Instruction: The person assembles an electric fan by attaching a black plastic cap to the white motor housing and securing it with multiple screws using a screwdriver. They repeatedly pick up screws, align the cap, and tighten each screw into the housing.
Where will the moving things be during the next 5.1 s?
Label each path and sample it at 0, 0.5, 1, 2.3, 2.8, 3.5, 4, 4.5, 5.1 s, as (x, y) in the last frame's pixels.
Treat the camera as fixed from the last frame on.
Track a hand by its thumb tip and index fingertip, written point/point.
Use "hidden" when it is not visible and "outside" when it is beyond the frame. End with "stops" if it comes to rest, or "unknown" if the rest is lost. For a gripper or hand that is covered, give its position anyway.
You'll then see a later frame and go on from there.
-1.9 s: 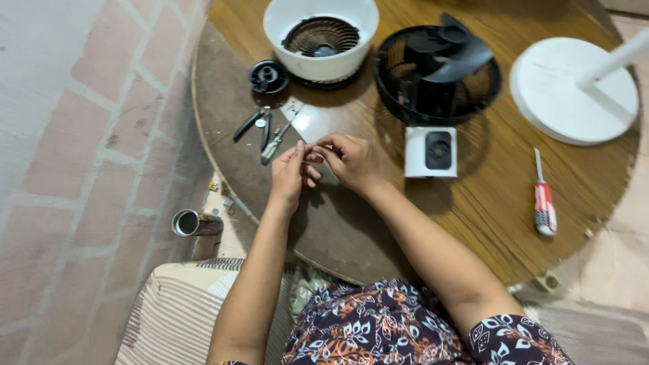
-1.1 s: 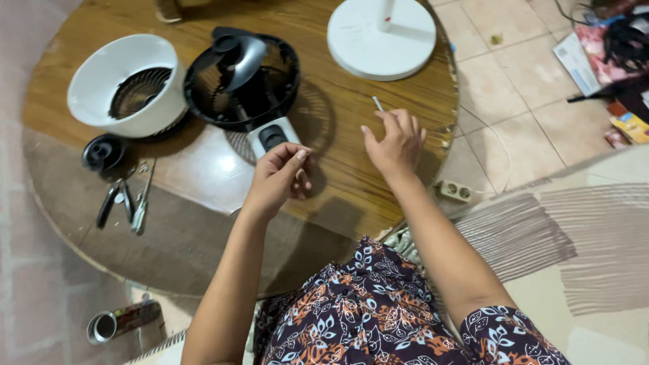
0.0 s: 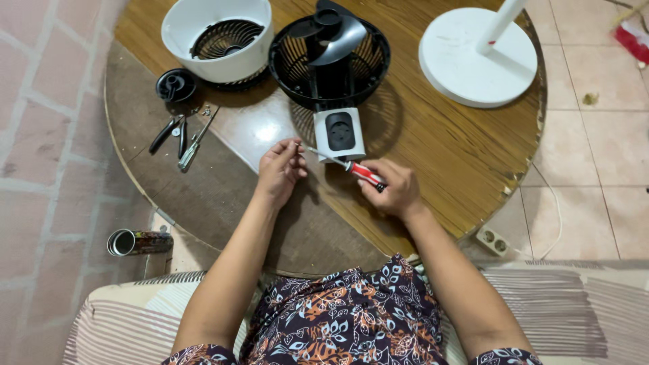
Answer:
red flag-patterned screwdriver: (357, 169) (351, 170) (353, 169) (377, 143) (394, 128) (421, 137) (432, 155) (399, 140) (394, 147)
fan head with white motor housing and black grille: (338, 128) (338, 128) (338, 128) (343, 125) (348, 112) (371, 104) (375, 93) (380, 99) (385, 101)
small metal screw: (302, 146) (305, 153) (307, 152) (355, 93) (397, 66) (429, 76) (446, 95) (408, 108) (358, 125)
left hand: (291, 144)/(297, 141) (300, 152)/(306, 149) (303, 153)/(307, 149) (336, 165)/(326, 118) (338, 144)/(335, 111) (365, 131)/(370, 96) (370, 117)/(368, 81) (373, 128)/(378, 91) (372, 135)/(384, 92)
right hand: (361, 180)/(365, 165) (359, 178)/(362, 166) (361, 178)/(364, 164) (361, 157)/(376, 143) (369, 135)/(386, 134) (413, 147)/(412, 144) (406, 163)/(415, 160) (384, 139)/(394, 134) (390, 140)/(397, 134)

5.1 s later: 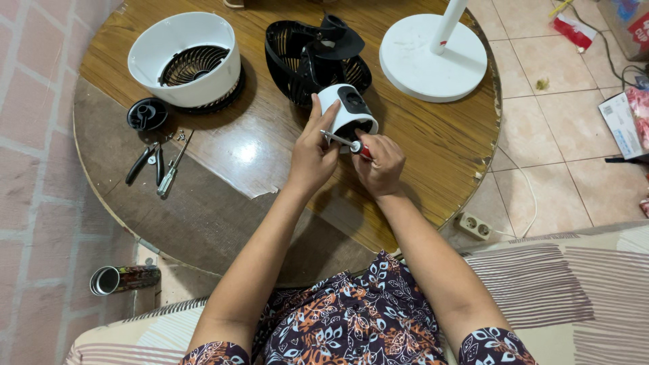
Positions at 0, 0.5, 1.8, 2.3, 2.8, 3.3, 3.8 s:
red flag-patterned screwdriver: (357, 148) (360, 144) (356, 138) (382, 121) (360, 118) stops
fan head with white motor housing and black grille: (343, 105) (342, 105) (338, 101) (325, 97) (313, 96) stops
small metal screw: (321, 132) hidden hidden (406, 64) (380, 61) (383, 59) (388, 58)
left hand: (337, 140)/(340, 97) (332, 140)/(337, 98) (330, 130)/(329, 95) (314, 118)/(303, 85) (305, 120)/(292, 83) (301, 114)/(292, 88) (310, 125)/(287, 83)
right hand: (355, 143)/(359, 135) (352, 140)/(358, 137) (348, 134)/(352, 127) (354, 125)/(371, 105) (333, 119)/(343, 99) stops

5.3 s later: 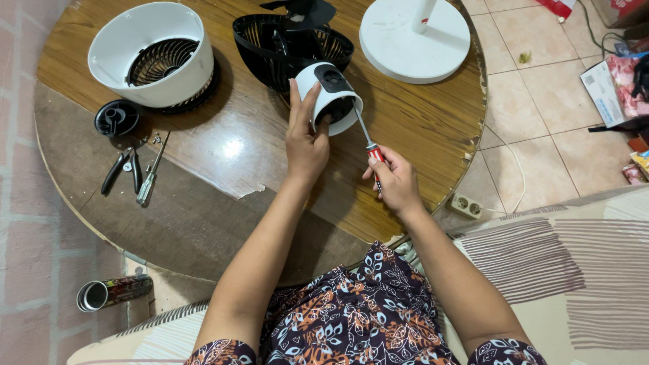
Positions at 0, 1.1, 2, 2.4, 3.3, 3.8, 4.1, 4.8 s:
fan head with white motor housing and black grille: (324, 90) (328, 102) (323, 104) stops
left hand: (327, 116)/(318, 83) (326, 127)/(327, 101) (321, 129)/(322, 104) (320, 129)/(322, 105) (318, 131)/(318, 106) stops
right hand: (373, 158)/(368, 147) (372, 163)/(380, 152) (362, 169)/(369, 164) (379, 153)/(367, 149) (359, 169)/(371, 156) (367, 157)/(366, 156) (367, 166)/(366, 161) (369, 167)/(370, 163)

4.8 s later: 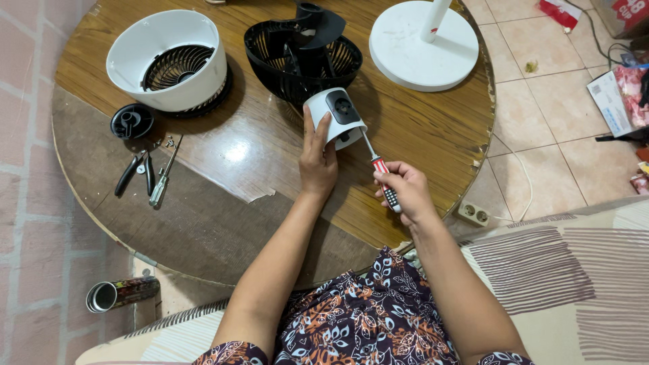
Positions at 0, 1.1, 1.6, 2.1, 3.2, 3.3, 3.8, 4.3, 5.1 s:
red flag-patterned screwdriver: (379, 164) (376, 158) (373, 163) (378, 170) (389, 129) (390, 129) (403, 131) stops
fan head with white motor housing and black grille: (334, 112) (328, 109) (327, 110) (322, 109) (321, 113) (322, 114) stops
left hand: (332, 136)/(327, 113) (323, 143)/(322, 109) (322, 146)/(325, 111) (319, 141)/(316, 109) (315, 150)/(316, 114) (316, 149)/(314, 116) (260, 163)/(251, 136) (146, 179)/(140, 168) (137, 177)/(135, 168)
right hand: (379, 174)/(380, 170) (371, 164)/(374, 150) (379, 161)/(363, 157) (383, 175)/(374, 166) (384, 144)/(399, 121) (383, 143)/(399, 120) (318, 136)/(322, 113) (189, 158)/(185, 150) (147, 141)/(149, 136)

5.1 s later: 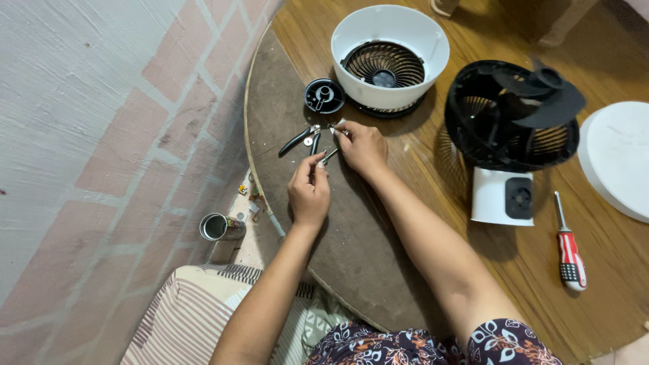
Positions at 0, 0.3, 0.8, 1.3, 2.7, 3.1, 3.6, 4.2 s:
red flag-patterned screwdriver: (567, 244) (567, 244) (567, 244) (548, 248) (482, 236) (476, 234) (476, 235) (484, 236)
small metal screw: hidden (359, 166) hidden hidden (452, 208) (455, 213) (454, 214) (477, 218)
left hand: (319, 164)/(321, 155) (332, 174)/(333, 167) (458, 229)/(467, 237) (526, 249)/(528, 254) (446, 209)/(451, 206) (447, 209)/(451, 209) (451, 211)/(450, 211) (465, 229)/(461, 197)
right hand: (337, 132)/(338, 127) (365, 171)/(360, 164) (486, 248)/(478, 235) (598, 282)/(615, 275) (527, 280)/(540, 270) (520, 278)/(532, 268) (522, 278)/(531, 269) (524, 278)/(536, 266)

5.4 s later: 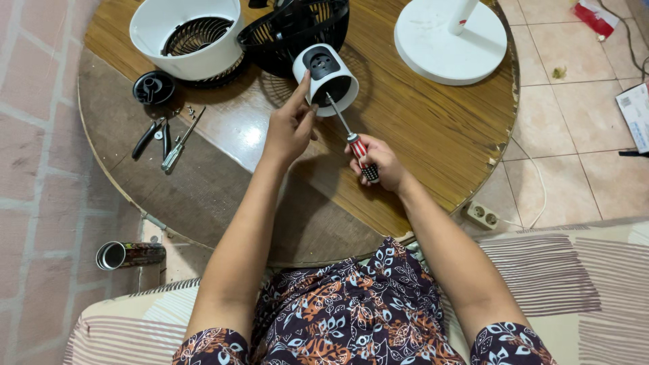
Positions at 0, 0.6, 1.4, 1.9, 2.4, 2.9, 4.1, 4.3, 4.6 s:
red flag-patterned screwdriver: (356, 145) (330, 145) (321, 143) (322, 143) (326, 148) (342, 147) (338, 150) stops
fan head with white motor housing and black grille: (322, 73) (312, 69) (306, 72) (307, 73) (313, 78) (322, 77) (315, 83) stops
small metal screw: (328, 94) (303, 89) (291, 92) (294, 94) hidden hidden hidden hidden hidden
left hand: (317, 110)/(309, 70) (300, 103)/(291, 67) (292, 107)/(285, 71) (295, 107)/(287, 72) (301, 117)/(295, 77) (320, 115)/(309, 79) (311, 122)/(300, 90) stops
right hand: (364, 158)/(349, 151) (331, 153)/(320, 149) (320, 151)/(310, 149) (322, 150)/(312, 149) (318, 159)/(329, 151) (350, 139)/(332, 143) (345, 143)/(330, 153) (343, 142)/(335, 148) (331, 154)/(336, 150)

